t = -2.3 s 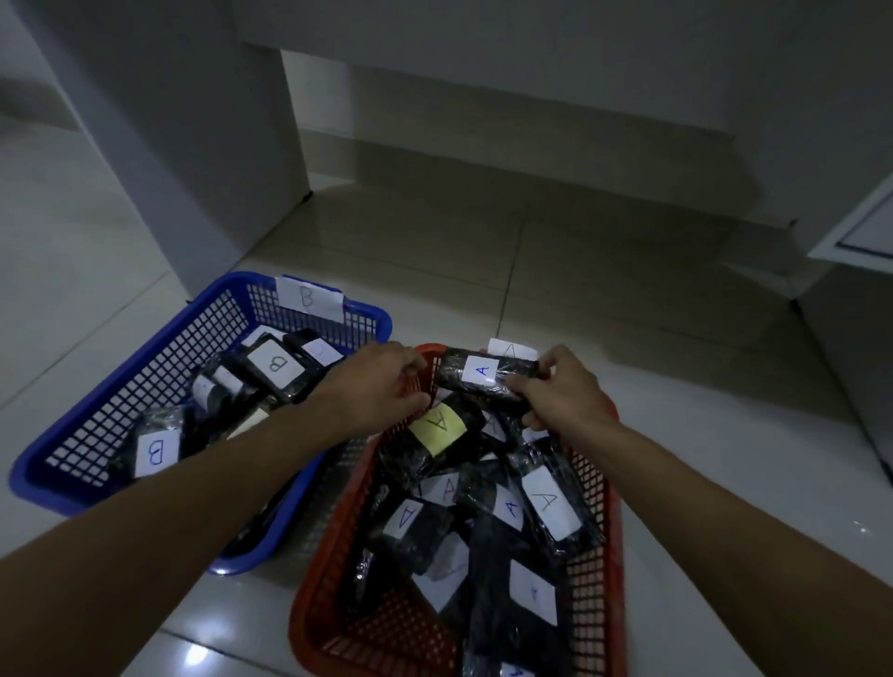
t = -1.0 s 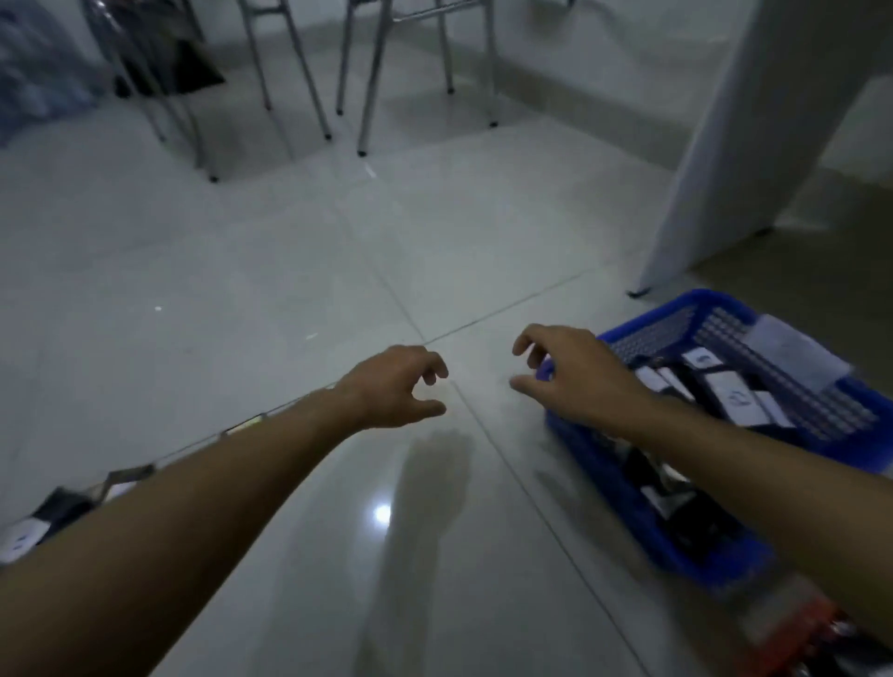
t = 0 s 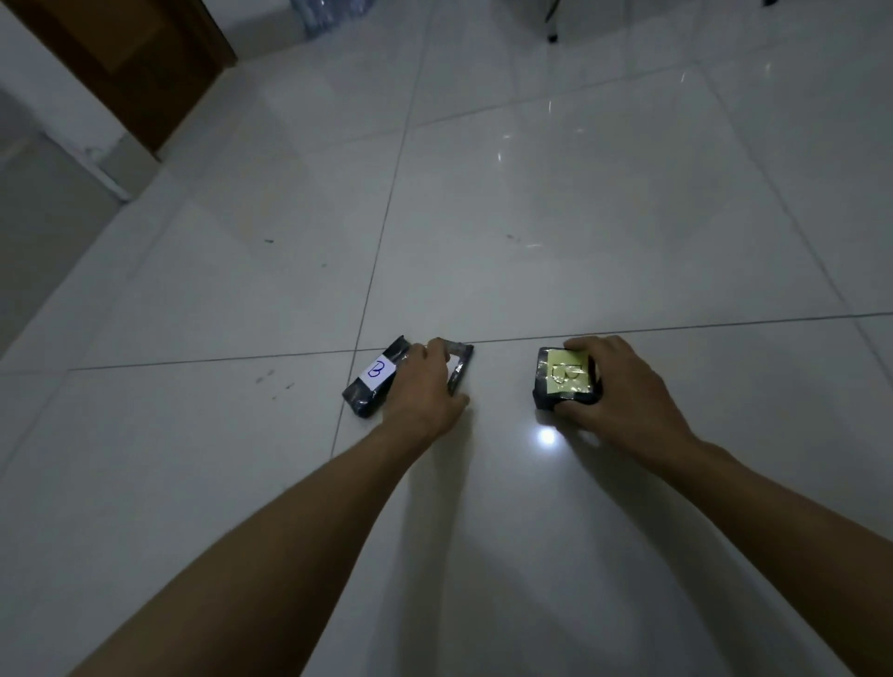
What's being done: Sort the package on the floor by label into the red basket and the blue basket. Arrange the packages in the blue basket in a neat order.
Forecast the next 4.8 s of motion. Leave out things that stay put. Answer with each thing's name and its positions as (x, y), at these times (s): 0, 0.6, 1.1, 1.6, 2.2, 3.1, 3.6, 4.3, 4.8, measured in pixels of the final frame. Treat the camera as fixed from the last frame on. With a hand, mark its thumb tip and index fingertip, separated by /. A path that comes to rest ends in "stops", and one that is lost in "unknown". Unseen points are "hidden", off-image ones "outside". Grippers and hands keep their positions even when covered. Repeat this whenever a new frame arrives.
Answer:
square black package with yellow B label: (567, 375) (812, 310) outside hidden outside hidden hidden hidden hidden
flat black package with small B on white label: (452, 366) (625, 337) outside outside outside hidden hidden hidden outside
long black package with bold blue B label: (377, 374) (377, 374) (377, 374) (377, 374) (377, 374) (377, 374) (383, 369) (730, 415) outside
left hand: (465, 394)/(446, 358) (617, 383)/(598, 312) outside outside outside (635, 334)/(625, 278) (403, 398)/(371, 356) (694, 445)/(733, 399) outside
right hand: (561, 407)/(566, 347) (787, 354)/(811, 272) unknown

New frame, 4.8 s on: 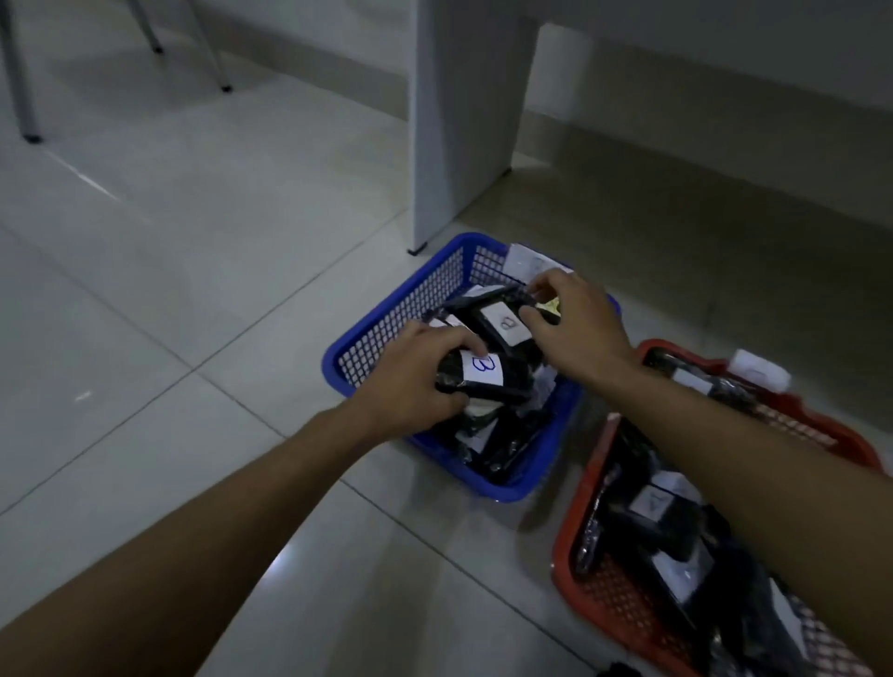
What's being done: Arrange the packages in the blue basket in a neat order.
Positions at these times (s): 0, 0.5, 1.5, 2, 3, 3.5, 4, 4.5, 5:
square black package with yellow B label: (550, 306) (550, 306) (556, 299) (552, 304) (550, 300) (545, 306) (509, 289) (446, 326) (446, 326)
flat black package with small B on white label: (481, 292) (481, 292) (481, 292) (479, 301) (480, 291) (491, 290) (436, 331) hidden hidden
long black package with bold blue B label: (481, 371) (499, 414) (489, 418) stops
flat black package with black B on white label: (507, 322) (507, 322) (507, 322) (505, 321) (420, 308) stops
small black package with white B label: hidden hidden hidden hidden hidden hidden (474, 277) (479, 288) (484, 303)
black package with small blue B label: hidden hidden hidden hidden (497, 312) (497, 312) (497, 312) (497, 312) (500, 332)
left hand: (469, 401)/(484, 353) (509, 406)/(497, 355) (477, 277)/(476, 268) (504, 297)/(522, 286) (476, 301)/(489, 278) (470, 316)/(498, 276) (451, 269)/(464, 274) (472, 283)/(487, 273) (473, 303)/(504, 295)
right hand: (520, 307)/(527, 292) (546, 341)/(551, 315) (554, 278)/(556, 255) (495, 340)/(522, 321) (530, 301)/(547, 284) (541, 322)/(548, 291) (486, 303)/(511, 271) (492, 297)/(511, 297) (501, 333)/(508, 334)

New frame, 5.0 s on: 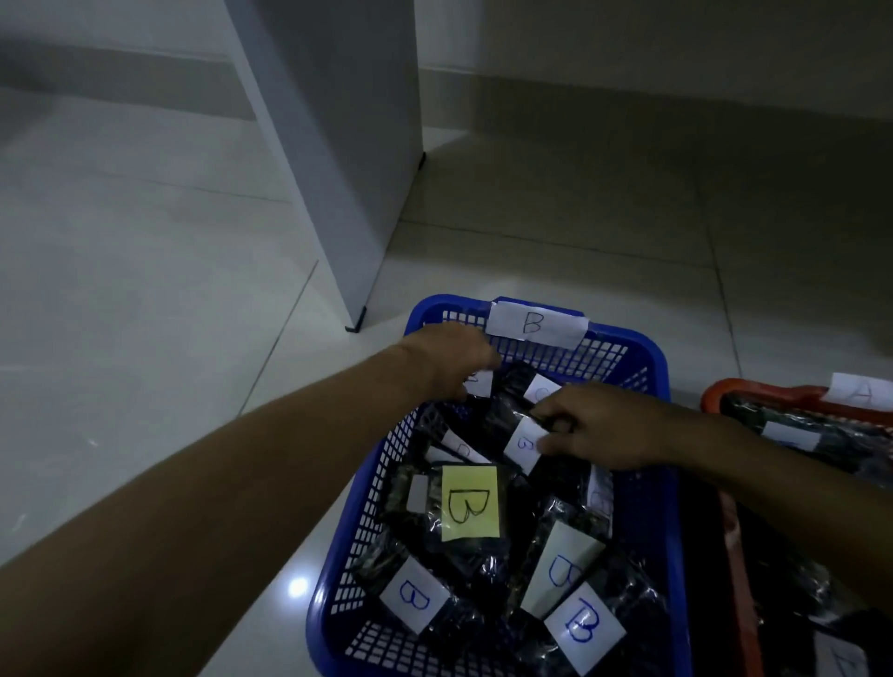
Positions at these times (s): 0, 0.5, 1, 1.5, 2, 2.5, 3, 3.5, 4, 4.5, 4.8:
square black package with yellow B label: (469, 505) (469, 505) (469, 505) (469, 505) (469, 505) (469, 505) (469, 505) (469, 505) (469, 505) (479, 350) (447, 348)
small black package with white B label: (477, 382) (465, 373) (456, 371) (464, 375) (456, 370) (460, 372) (456, 372) (462, 373) (458, 375) (437, 373) hidden
black package with small blue B label: (526, 442) (535, 444) (535, 444) (530, 450) (520, 375) stops
black package with blue B on white label: (541, 389) (546, 393) (523, 378) (519, 445) (519, 445) (519, 445) (510, 440) (507, 419) stops
left hand: (465, 392)/(497, 361) (458, 378)/(480, 343) (454, 375)/(469, 341) (467, 380)/(479, 352) (456, 369)/(467, 336) (459, 373)/(474, 345) (456, 380)/(468, 345) (448, 399)/(464, 373) (448, 374)/(458, 360) (421, 350)/(425, 302) (415, 352)/(404, 340)
right hand: (530, 446)/(544, 451) (551, 398)/(549, 379) (525, 386)/(516, 368) (546, 461)/(538, 439) (552, 368)/(516, 335) (520, 398)/(514, 368) (519, 445)/(514, 402) (532, 419)/(475, 386) (481, 437)/(473, 406) (476, 389)/(482, 319) (448, 379)/(456, 334)

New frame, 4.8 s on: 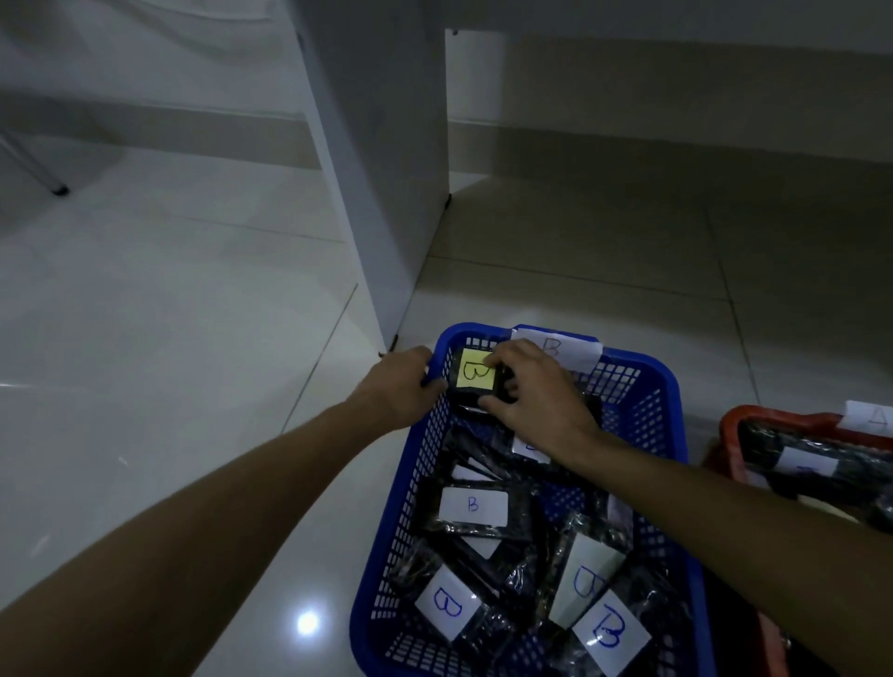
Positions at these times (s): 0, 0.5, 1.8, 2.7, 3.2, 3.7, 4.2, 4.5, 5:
flat black package with small B on white label: (473, 505) (473, 505) (569, 406) (556, 391) (548, 386) stops
long black package with bold blue B label: (610, 632) (610, 632) (610, 632) (610, 632) (610, 632) (632, 630) (618, 621) (626, 633) (635, 454)
black package with red B on white label: (618, 514) hidden (631, 494) (629, 481) (630, 486) (653, 495) stops
left hand: (446, 376)/(435, 366) (431, 439)/(412, 420) (565, 419)/(582, 392) (542, 449)/(560, 374) (543, 450)/(560, 374) (538, 445)/(549, 382) (546, 431)/(549, 383) (531, 446)/(539, 406) (535, 486)/(536, 463)
right hand: (476, 402)/(483, 360) (490, 481)/(504, 449) (591, 507)/(596, 449) (601, 519)/(600, 417) (595, 516)/(587, 425) (628, 608)/(628, 546) (616, 551)/(606, 521) (622, 666)/(581, 536) (622, 428)/(631, 411)

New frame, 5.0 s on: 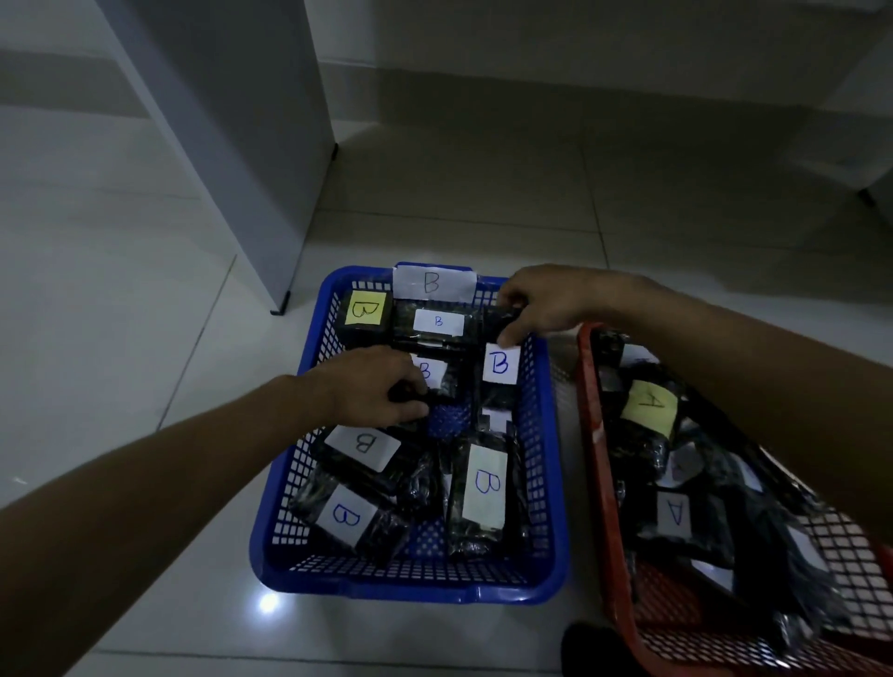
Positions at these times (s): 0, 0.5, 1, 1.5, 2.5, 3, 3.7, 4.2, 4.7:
long black package with bold blue B label: (501, 363) (499, 341) stops
slim black package with white B label: (371, 413) (371, 413) (371, 413) (371, 413) (371, 413) (371, 413) (371, 413) (375, 407) (389, 380)
black package with red B on white label: (490, 382) (490, 382) (490, 382) (463, 372) (422, 357) (421, 360) (412, 358) (426, 354) (426, 354)
left hand: (423, 407)/(427, 389) (403, 419)/(430, 382) (402, 410)/(422, 389) (370, 394)/(393, 368) (330, 353)/(329, 300) stops
right hand: (493, 344)/(501, 329) (489, 375)/(495, 313) (476, 356)/(484, 313) (408, 420)/(402, 391) (444, 348)/(455, 328) (428, 376)/(443, 336) (412, 402)/(415, 362) (421, 427)/(407, 394) (437, 376)/(433, 358)

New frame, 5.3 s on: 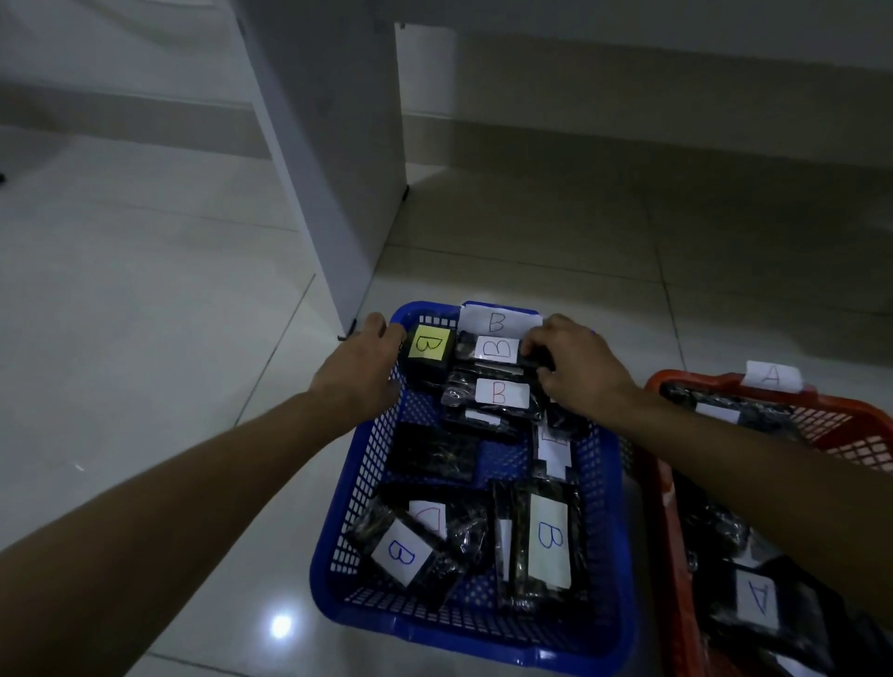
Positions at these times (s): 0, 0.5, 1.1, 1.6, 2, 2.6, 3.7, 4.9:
flat black package with black B on white label: (433, 454) (424, 446) (426, 450) (405, 442) (407, 431) (408, 436) (420, 428) hidden
black package with blue B on white label: (400, 551) (400, 551) (400, 551) (400, 551) (400, 551) (400, 551) (413, 556) (413, 416)
left hand: (400, 381)/(404, 333) (394, 371)/(400, 331) (394, 375)/(401, 332) (394, 376)/(399, 333) (394, 376)/(399, 332) (371, 406)/(370, 419) (384, 411)/(376, 426) (383, 417)/(363, 440)
right hand: (544, 370)/(522, 353) (455, 464)/(457, 426) (460, 473)/(468, 423) (444, 458)/(449, 439) (417, 478)/(419, 449) (406, 483)/(401, 432) (403, 562)/(407, 515) (419, 565)/(431, 465)

